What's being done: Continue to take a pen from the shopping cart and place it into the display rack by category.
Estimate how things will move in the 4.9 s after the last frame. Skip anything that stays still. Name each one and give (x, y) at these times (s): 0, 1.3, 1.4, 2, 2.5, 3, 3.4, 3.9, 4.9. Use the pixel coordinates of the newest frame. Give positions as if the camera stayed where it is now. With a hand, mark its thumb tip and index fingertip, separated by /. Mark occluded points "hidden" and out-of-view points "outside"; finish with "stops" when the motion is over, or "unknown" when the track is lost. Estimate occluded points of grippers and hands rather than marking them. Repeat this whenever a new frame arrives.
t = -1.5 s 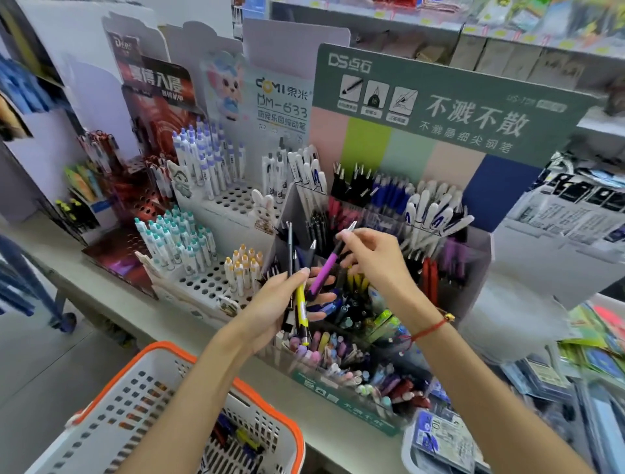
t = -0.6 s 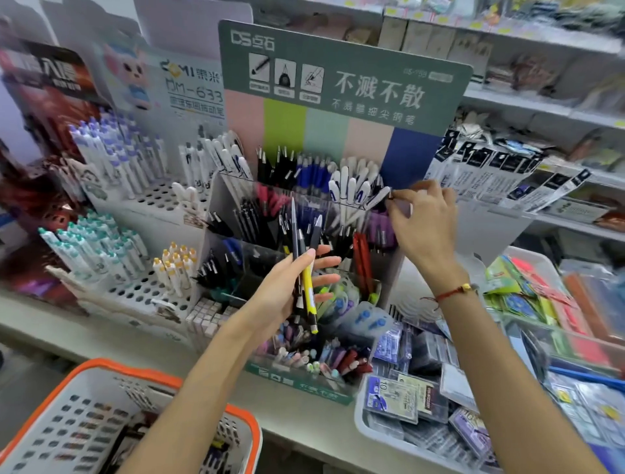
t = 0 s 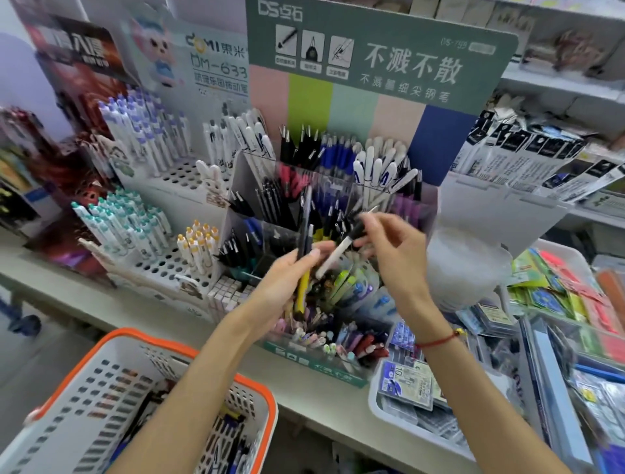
yellow and black pen: (304, 279) (340, 207) (336, 206) hidden hidden hidden hidden hidden hidden
slim black pen: (305, 235) (268, 245) (264, 245) (283, 213) hidden hidden hidden hidden hidden
left hand: (318, 251)/(336, 244) (267, 235)/(285, 231) (263, 239)/(279, 233) (281, 235)/(286, 226) (261, 255)/(254, 211) (253, 257)/(255, 211) (230, 264)/(230, 233) outside/(126, 455) outside
right hand: (365, 217)/(357, 216) (363, 180)/(359, 178) (351, 185)/(351, 177) (282, 187)/(278, 196) (275, 155)/(290, 147) (271, 197)/(292, 193) (263, 227)/(267, 213) (175, 447)/(171, 450) outside

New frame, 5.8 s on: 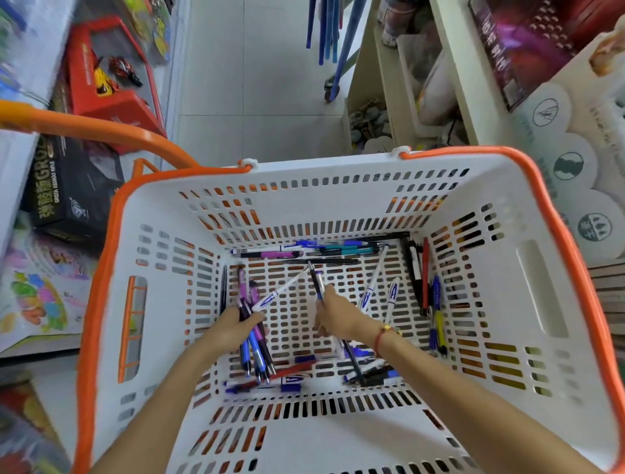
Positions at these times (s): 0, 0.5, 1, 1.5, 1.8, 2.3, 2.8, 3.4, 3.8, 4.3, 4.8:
bunch of blue and purple pens: (253, 337) (281, 337) (289, 314) (288, 313) (289, 320) (290, 322) (298, 340) (285, 312) (306, 310) (302, 314) (300, 324)
bunch of white and black pens: (332, 318) (343, 308) (351, 307) (354, 306) (360, 303) (360, 296) (355, 294) (347, 315) hidden hidden hidden
left hand: (266, 309)/(261, 320) (311, 316)/(318, 319) (311, 299)/(326, 295) (315, 288)/(318, 295) (313, 302)/(327, 300) (314, 305)/(323, 304) (328, 321)/(331, 322) (311, 291)/(316, 290) (336, 294)/(343, 294) (332, 301)/(344, 291) (332, 318)/(352, 304)
right hand: (316, 303)/(318, 297) (313, 277)/(314, 292) (330, 286)/(322, 293) (338, 274)/(334, 284) (336, 277)/(329, 286) (343, 277)/(337, 285) (348, 260)/(333, 259) (338, 306)/(355, 278) (328, 243)/(318, 238) (326, 274)/(316, 255) (328, 288)/(328, 288)

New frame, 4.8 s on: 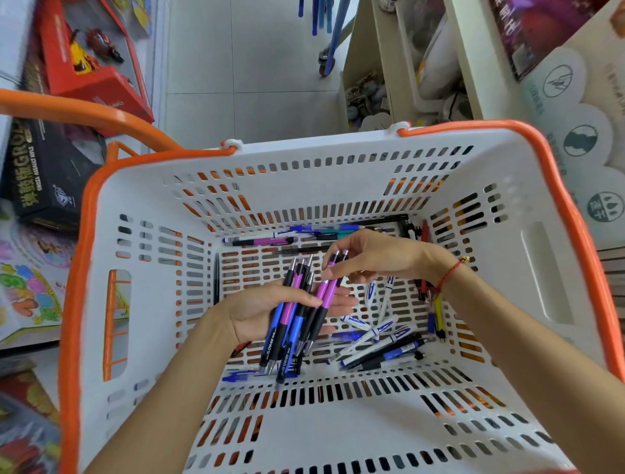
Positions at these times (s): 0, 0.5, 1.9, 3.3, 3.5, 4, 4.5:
bunch of blue and purple pens: (294, 315) (275, 309) (301, 263) (330, 316) (349, 324) (599, 312) outside
purple pen with black grip: hidden hidden hidden (356, 312) (382, 326) outside outside
left hand: (327, 308)/(348, 293) (300, 281)/(311, 265) (287, 232)/(300, 229) (342, 296)/(350, 296) (377, 308)/(380, 308) outside outside
right hand: (323, 277)/(323, 276) (360, 224)/(357, 229) (330, 271)/(322, 305) (333, 261)/(341, 266) (360, 264)/(369, 271) outside unknown

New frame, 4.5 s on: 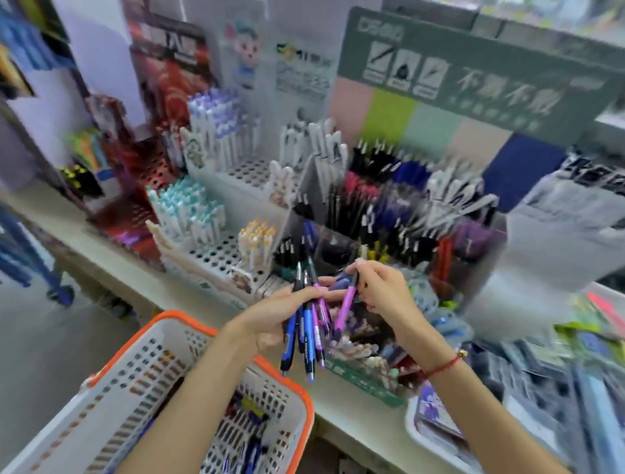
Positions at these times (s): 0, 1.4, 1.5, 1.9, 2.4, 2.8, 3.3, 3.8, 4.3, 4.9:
bunch of blue and purple pens: (305, 323) (441, 300) (431, 295) (420, 294) (417, 296) (414, 284) (410, 292) (285, 264) (272, 282) hidden
purple pen with black grip: hidden (479, 270) (522, 235) (482, 225) hidden hidden hidden hidden hidden hidden
purple pen with black grip: hidden hidden (437, 295) (425, 293) (441, 269) (508, 221) (508, 221) hidden hidden hidden
blue pen with black grip: hidden hidden hidden hidden hidden hidden (423, 289) (355, 204) (311, 220) hidden
blue pen with black grip: hidden hidden hidden hidden hidden hidden hidden hidden (278, 282) (333, 191)
blue pen with black grip: hidden hidden hidden hidden hidden hidden hidden hidden (270, 291) (287, 260)
left hand: (325, 292)/(339, 286) (481, 265)/(492, 274) (462, 256)/(473, 265) (443, 254)/(456, 264) (453, 251)/(464, 266) (431, 246)/(448, 249) (437, 270)/(454, 266) (300, 228)/(317, 217) (278, 254)/(272, 256) (283, 221)/(308, 225)
right hand: (357, 259)/(344, 274) (496, 230)/(493, 244) (572, 209)/(562, 221) (491, 198)/(490, 200) (478, 222)/(464, 244) (540, 173)/(529, 188) (432, 240)/(426, 256) (386, 173)/(383, 183) (313, 197)/(322, 193) (361, 143)/(353, 152)

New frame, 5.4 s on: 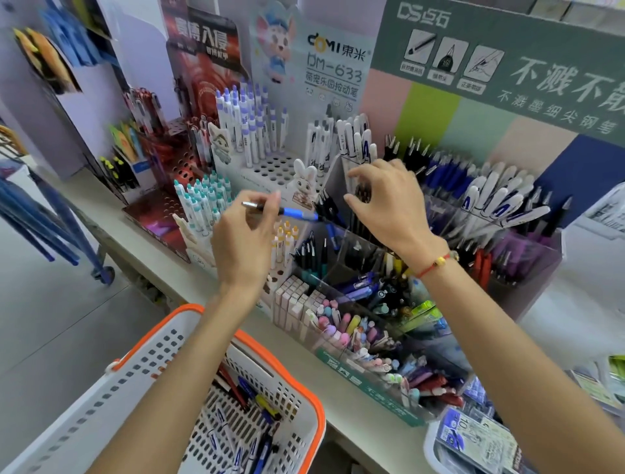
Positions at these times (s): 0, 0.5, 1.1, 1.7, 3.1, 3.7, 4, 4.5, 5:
blue pen with black grip: hidden hidden hidden hidden (182, 468) (182, 465) (176, 468) outside (195, 446)
slim black pen: hidden hidden hidden hidden (170, 473) (173, 471) (167, 473) outside (185, 451)
left hand: (274, 189)/(276, 204) (349, 179)/(327, 188) (186, 382)/(188, 380) outside (124, 467)/(146, 459) outside/(143, 471) outside outside outside
right hand: (347, 191)/(350, 171) (385, 219)/(380, 216) (237, 364)/(232, 361) (245, 472)/(216, 464) outside outside outside outside outside

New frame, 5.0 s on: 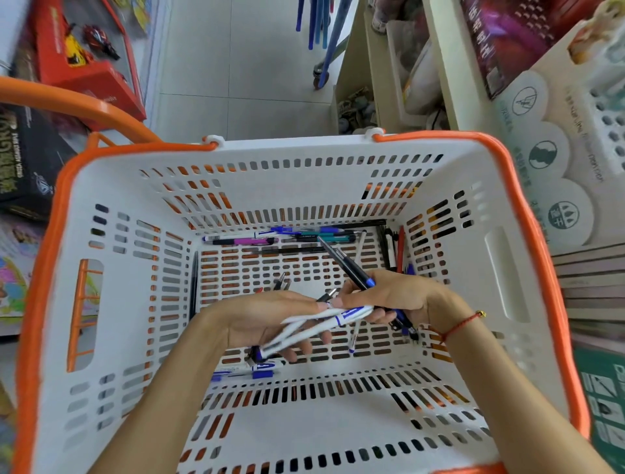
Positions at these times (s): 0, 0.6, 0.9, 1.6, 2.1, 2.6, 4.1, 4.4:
bunch of white pens with blue clips: (312, 327) (300, 294) (346, 267) (601, 262) outside outside outside outside
blue pen with black grip: (376, 289) (393, 272) (379, 285) outside outside hidden hidden hidden
slim black pen: (363, 283) (387, 262) (370, 275) outside outside hidden hidden hidden
left hand: (330, 308)/(339, 326) (320, 286)/(323, 295) (369, 246)/(370, 246) outside outside outside outside outside
right hand: (332, 305)/(342, 315) (362, 240)/(342, 254) (366, 228)/(334, 237) outside outside unknown

